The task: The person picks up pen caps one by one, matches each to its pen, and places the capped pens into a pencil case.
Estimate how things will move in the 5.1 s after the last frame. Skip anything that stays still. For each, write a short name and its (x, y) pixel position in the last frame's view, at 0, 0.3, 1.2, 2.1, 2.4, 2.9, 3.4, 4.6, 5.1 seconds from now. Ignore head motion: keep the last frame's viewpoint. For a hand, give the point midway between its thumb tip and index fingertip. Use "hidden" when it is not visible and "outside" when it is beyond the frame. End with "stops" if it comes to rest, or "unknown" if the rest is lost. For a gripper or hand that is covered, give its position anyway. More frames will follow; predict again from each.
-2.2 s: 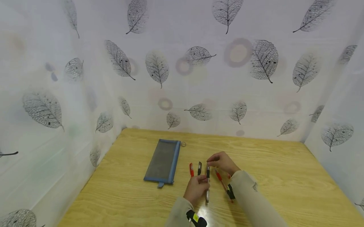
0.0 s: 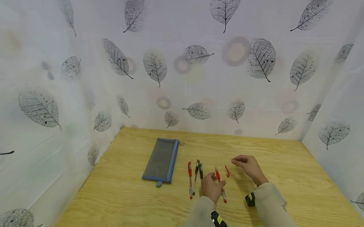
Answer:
red pen cap: (227, 172) (227, 172) (227, 172) (227, 172) (228, 171) (228, 169) (228, 163) (221, 163) (220, 165)
right hand: (232, 160) (235, 161) (235, 163) (230, 169) (228, 172) (229, 175) (228, 167) (224, 157) (221, 160)

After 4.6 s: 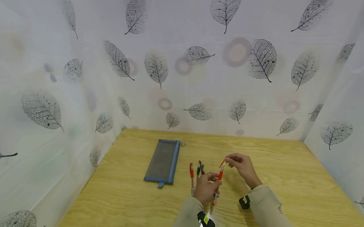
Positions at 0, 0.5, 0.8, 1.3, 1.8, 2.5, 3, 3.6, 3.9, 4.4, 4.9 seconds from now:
red pen cap: (223, 164) (222, 166) (223, 167) (223, 171) (223, 171) (225, 171) (223, 171) (222, 170) (221, 170) (221, 169) (218, 167)
right hand: (226, 158) (223, 161) (223, 162) (224, 164) (224, 166) (226, 168) (224, 168) (222, 167) (222, 167) (222, 166) (218, 164)

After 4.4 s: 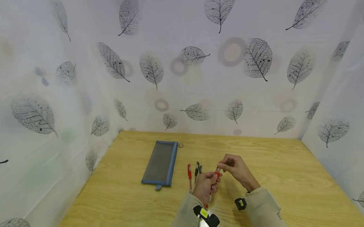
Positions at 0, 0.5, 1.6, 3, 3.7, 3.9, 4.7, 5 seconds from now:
left hand: (220, 175) (219, 174) (216, 180) (217, 180) (216, 176) (212, 172) (174, 158) (173, 159)

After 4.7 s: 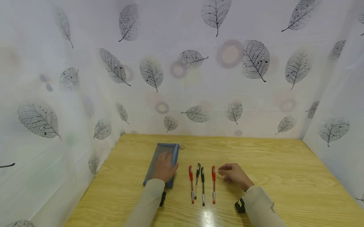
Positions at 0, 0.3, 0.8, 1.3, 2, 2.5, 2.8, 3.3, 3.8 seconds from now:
left hand: (175, 160) (174, 161) (170, 165) (170, 171) (167, 166) (166, 160) stops
right hand: (219, 171) (219, 172) (218, 173) (216, 175) (215, 176) (214, 178) (215, 178) (214, 175) (214, 173)

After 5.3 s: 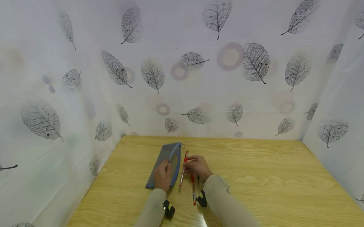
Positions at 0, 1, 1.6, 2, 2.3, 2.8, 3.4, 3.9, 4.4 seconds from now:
red gel pen: (184, 171) (173, 165) (157, 170) stops
red pen cap: (187, 155) (175, 158) hidden hidden hidden hidden hidden hidden hidden
right hand: (184, 162) (175, 163) (179, 163) (188, 163) (194, 164) (200, 169) (204, 176) (204, 178) (204, 180)

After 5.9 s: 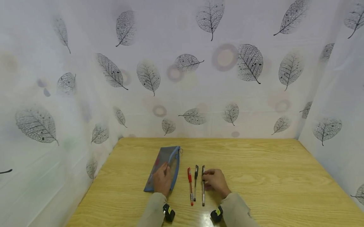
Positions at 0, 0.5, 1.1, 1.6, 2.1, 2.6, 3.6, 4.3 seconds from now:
black gel pen: (203, 185) (204, 185) (203, 183) (196, 178) (186, 173) (178, 171) (174, 171) hidden
right hand: (202, 176) (203, 177) (202, 174) (195, 171) (186, 167) (179, 165) (174, 166) (173, 164)

